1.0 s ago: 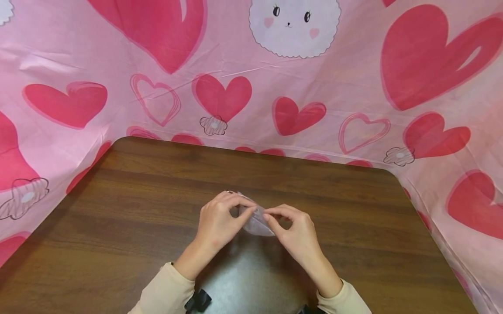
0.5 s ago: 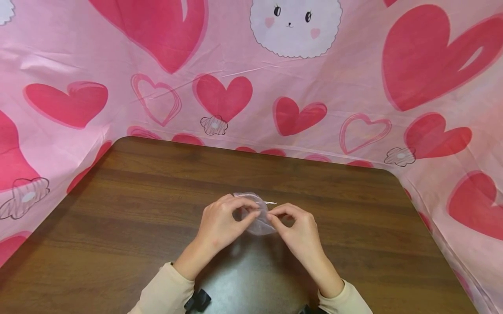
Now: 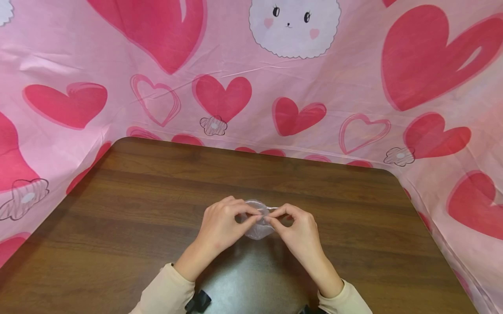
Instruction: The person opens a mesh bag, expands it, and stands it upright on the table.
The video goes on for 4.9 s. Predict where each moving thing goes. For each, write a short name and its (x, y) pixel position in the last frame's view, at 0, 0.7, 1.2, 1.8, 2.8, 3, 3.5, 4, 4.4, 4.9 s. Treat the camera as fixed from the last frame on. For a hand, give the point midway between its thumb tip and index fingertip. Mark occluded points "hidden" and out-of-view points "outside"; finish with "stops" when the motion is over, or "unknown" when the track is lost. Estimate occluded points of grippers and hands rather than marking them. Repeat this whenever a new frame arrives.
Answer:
small sheer mesh drawstring bag: (258, 220) (256, 216) (258, 219) (257, 220) (255, 224) (253, 229) (256, 228) (259, 226) stops

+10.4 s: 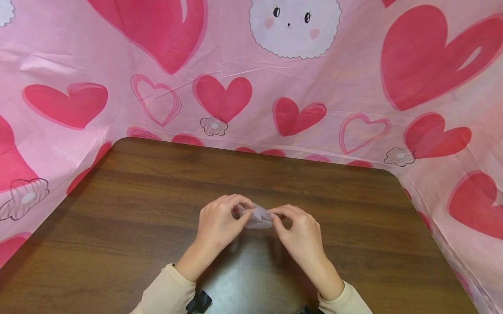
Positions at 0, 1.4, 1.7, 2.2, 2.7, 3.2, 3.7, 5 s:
small sheer mesh drawstring bag: (257, 217) (257, 217) (259, 218) (262, 226) (261, 227) (258, 219) (263, 225) (260, 212)
left hand: (252, 212) (251, 210) (252, 211) (260, 219) (258, 219) (252, 214) (260, 219) (248, 207)

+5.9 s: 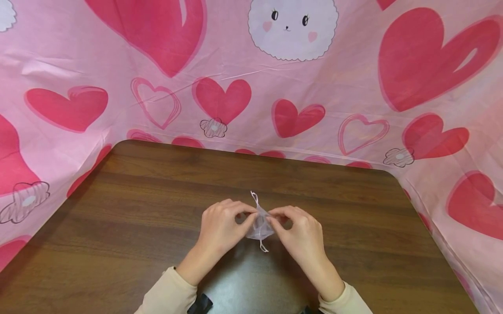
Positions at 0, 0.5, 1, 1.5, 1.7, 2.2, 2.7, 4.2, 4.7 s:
small sheer mesh drawstring bag: (260, 225) (254, 218) (261, 215) (267, 216) (267, 219) (256, 216) (254, 212) (257, 222) (255, 222)
left hand: (256, 215) (248, 208) (249, 211) (252, 212) (249, 210) (246, 209) (245, 204) (244, 219) (240, 217)
right hand: (269, 219) (268, 223) (275, 215) (280, 213) (279, 213) (266, 222) (273, 215) (274, 221) (272, 219)

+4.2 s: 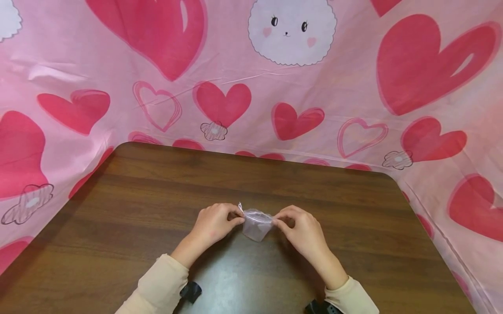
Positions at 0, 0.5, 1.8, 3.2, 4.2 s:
left hand: (244, 222) (240, 220) (256, 210) (256, 218) (245, 219)
right hand: (273, 224) (271, 222) (261, 216) (261, 215) (273, 229)

